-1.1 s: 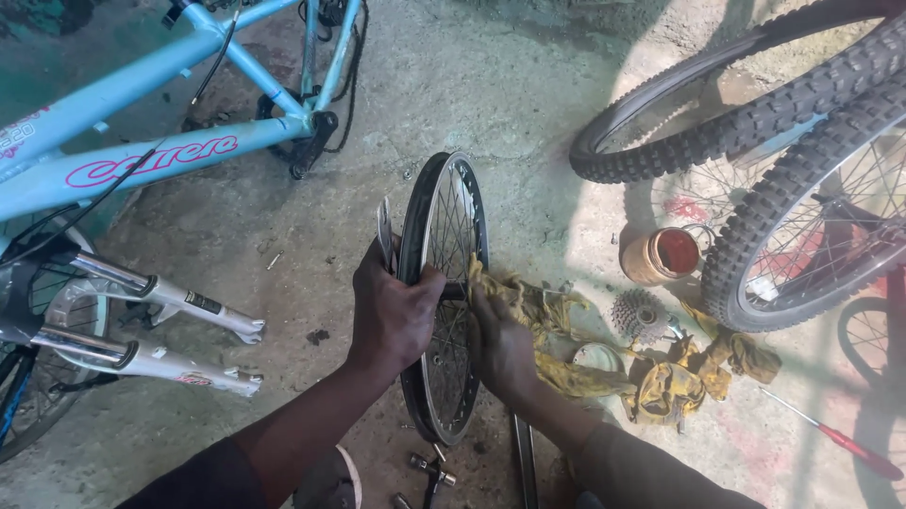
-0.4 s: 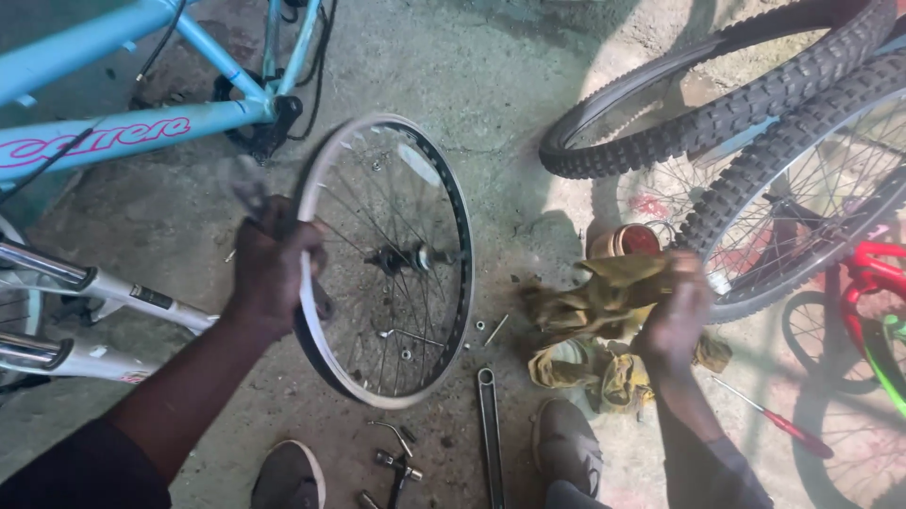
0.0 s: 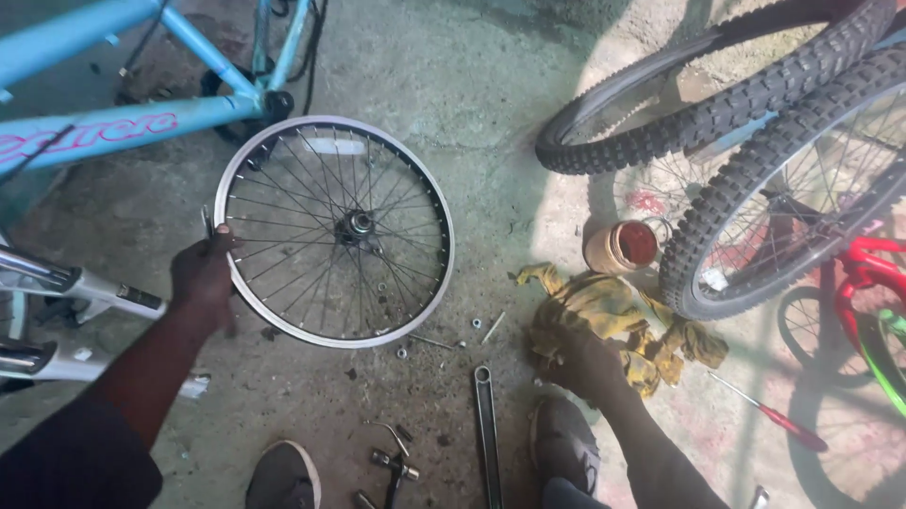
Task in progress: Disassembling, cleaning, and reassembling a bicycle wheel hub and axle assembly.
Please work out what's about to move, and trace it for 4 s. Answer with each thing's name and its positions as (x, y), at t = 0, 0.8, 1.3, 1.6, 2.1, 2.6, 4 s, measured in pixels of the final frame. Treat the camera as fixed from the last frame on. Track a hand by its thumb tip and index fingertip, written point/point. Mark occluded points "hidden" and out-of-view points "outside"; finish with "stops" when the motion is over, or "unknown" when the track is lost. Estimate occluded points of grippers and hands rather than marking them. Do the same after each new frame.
silver-rimmed bicycle wheel without tire: (340, 230) (368, 236) (372, 237) (354, 247) (365, 235) (357, 247) (384, 288)
dirty yellow rag: (612, 320) (688, 388) (676, 424) stops
flat metal cone wrench: (207, 223) (236, 229) (228, 243) (223, 250) (240, 223) hidden (373, 389)
left hand: (217, 231)/(236, 251) (275, 248)/(274, 229) (277, 230)/(264, 232) (253, 258)/(243, 276) (264, 236)/(256, 248) (261, 289)/(253, 299) (341, 425)/(352, 401)
right hand: (548, 375)/(545, 333) (791, 467)/(786, 443) (591, 391)/(594, 382) (546, 358)/(555, 341) (627, 373)/(617, 350) (550, 399)/(540, 391) (494, 425)/(489, 412)

